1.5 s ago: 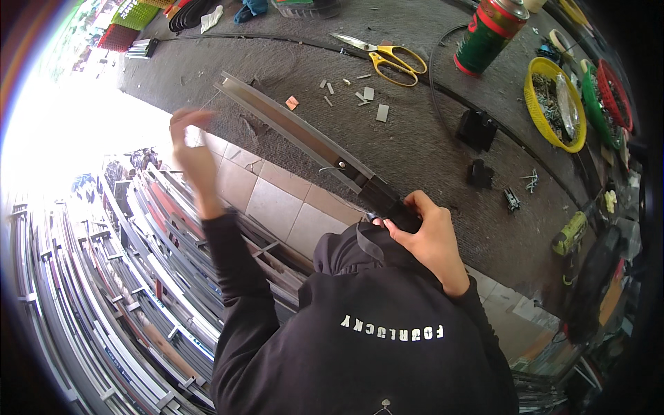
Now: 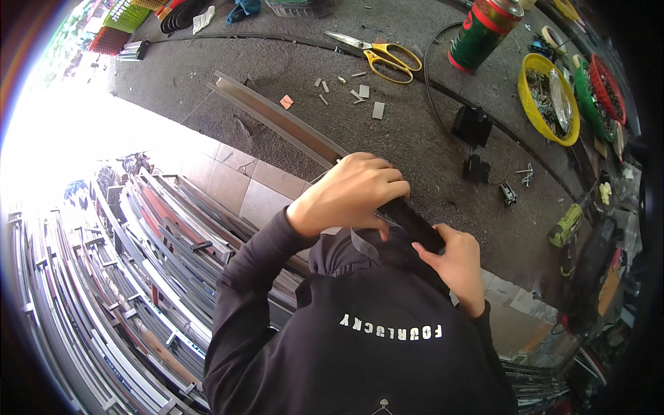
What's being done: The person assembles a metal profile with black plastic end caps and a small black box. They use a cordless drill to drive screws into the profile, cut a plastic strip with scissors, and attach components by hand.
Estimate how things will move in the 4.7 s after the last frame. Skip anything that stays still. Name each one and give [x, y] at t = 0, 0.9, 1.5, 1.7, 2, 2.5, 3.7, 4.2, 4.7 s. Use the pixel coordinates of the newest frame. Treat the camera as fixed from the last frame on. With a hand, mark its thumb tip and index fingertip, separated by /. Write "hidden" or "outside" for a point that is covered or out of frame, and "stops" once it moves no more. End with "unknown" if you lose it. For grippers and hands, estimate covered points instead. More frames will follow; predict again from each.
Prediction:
aluminium profile: [306, 135] [307, 138] [326, 135] [332, 137] [337, 130] [331, 130] [347, 149] stops
black plastic end cap with segmented strip: [427, 237] [433, 250] [423, 182] [422, 180] [423, 173] [458, 191] [440, 200] [432, 201] [428, 205]
left hand: [377, 236]/[409, 191] [330, 178]/[352, 160] [372, 175]/[390, 142] [372, 180]/[389, 154] [365, 180]/[408, 132] [339, 154]/[361, 125] [389, 191]/[395, 160] [383, 190]/[396, 159] [372, 192]/[394, 160]
right hand: [408, 238]/[426, 229] [419, 257]/[435, 238] [418, 207]/[432, 173] [410, 199]/[415, 181] [416, 186]/[410, 183] [477, 168]/[428, 192] [431, 209]/[449, 185] [429, 211]/[446, 185] [428, 217]/[440, 182]

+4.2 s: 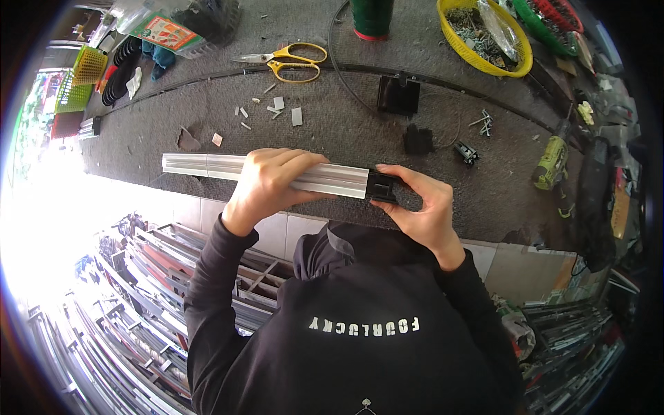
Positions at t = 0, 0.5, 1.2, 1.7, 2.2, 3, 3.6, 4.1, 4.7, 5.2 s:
aluminium profile: [266, 171] [266, 175] [263, 171] [259, 168] [249, 168] [239, 166] [252, 173] stops
black plastic end cap with segmented strip: [382, 187] [378, 192] [369, 188] [352, 209] [343, 212] [352, 179] [342, 174] stops
green cordless drill: [550, 164] [550, 164] [550, 164] [550, 164] [550, 164] [550, 164] [550, 164] [557, 167] [551, 217] [532, 216]
small silver screw: hidden hidden hidden hidden hidden hidden hidden hidden [452, 174] [400, 171]
left hand: [322, 194]/[321, 161] [314, 198]/[320, 162] [292, 190]/[297, 162] [283, 199]/[279, 176] [275, 194]/[268, 175] [292, 190]/[279, 152] [484, 159]/[480, 151] [485, 123]/[470, 123] [429, 184]/[447, 164] [397, 190]/[410, 170]
right hand: [376, 200]/[384, 168] [377, 206]/[375, 168] [373, 200]/[368, 161] [359, 202]/[352, 169] [361, 209]/[355, 171] [289, 73]/[296, 64] [548, 197]/[565, 160] [552, 189]/[563, 163] [538, 243]/[513, 244] [518, 234]/[504, 240]

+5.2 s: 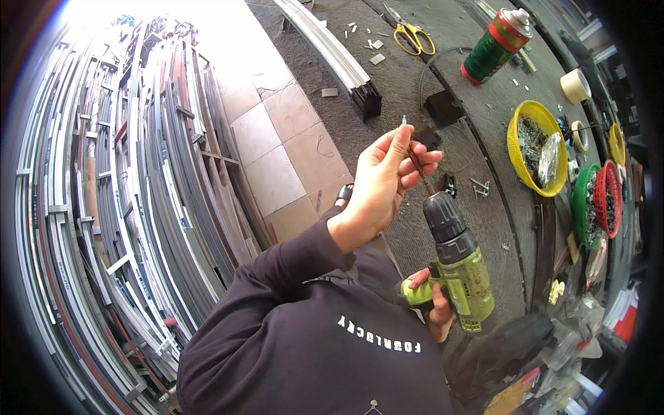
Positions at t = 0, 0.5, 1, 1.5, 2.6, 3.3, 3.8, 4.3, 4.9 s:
aluminium profile: [327, 44] [327, 44] [327, 44] [327, 44] [330, 64] [334, 62] [335, 58] [307, 58] [292, 51]
black plastic end cap with segmented strip: [366, 101] [366, 101] [366, 101] [366, 101] [365, 116] [369, 110] [367, 108] [348, 107] [334, 125]
green cordless drill: [460, 270] [452, 252] [446, 225] [439, 222] [428, 222] [424, 218] [475, 258] [498, 283] [496, 271]
small silver screw: [405, 122] [383, 111] [376, 106] [376, 112] [370, 115] [372, 109] hidden hidden hidden
left hand: [391, 127]/[410, 133] [379, 116]/[398, 121] [374, 114]/[388, 110] [304, 22]/[290, 29] [311, 17]/[294, 8] [317, 17]/[290, 5] [322, 15]/[289, 3] [307, 22]/[307, 25] [285, 25]/[293, 27]
right hand: [431, 284]/[415, 283] [422, 267]/[410, 264] [421, 243]/[408, 245] [417, 235]/[405, 211] [400, 233]/[392, 226] [391, 227]/[387, 220] [440, 270]/[442, 236] [484, 299]/[510, 290] [441, 179]/[457, 163]

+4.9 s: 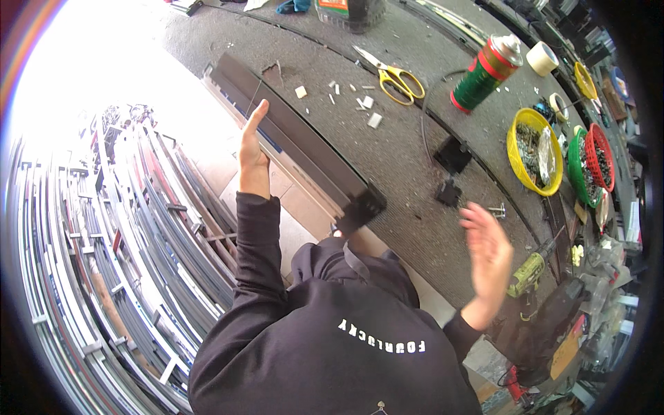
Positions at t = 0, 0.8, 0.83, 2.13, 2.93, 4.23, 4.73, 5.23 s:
aluminium profile: [280, 133] [357, 141] [356, 145] [351, 150] [332, 143] [361, 158] stops
black plastic end cap with segmented strip: [361, 210] [424, 254] [428, 253] [452, 222] stops
yellow-handled scissors: [390, 76] [390, 76] [390, 76] [390, 76] [390, 76] [260, 146] [349, 88] [369, 74]
thin cord: [254, 95] [303, 118] [294, 120] [320, 139] hidden [296, 130] [308, 131] [331, 104]
left hand: [261, 105]/[269, 103] [280, 133]/[282, 138] [261, 135]/[263, 140] [313, 214]/[316, 207] [326, 123]/[335, 116] [275, 129]/[270, 149] [277, 157]/[277, 163] [288, 121]/[308, 108]
right hand: [475, 236]/[480, 209] [381, 222]/[391, 171] [384, 225]/[392, 172] [322, 154]/[307, 163] [393, 93]/[395, 89] [274, 159]/[263, 194] [333, 95]/[350, 138] [336, 109]/[337, 110]

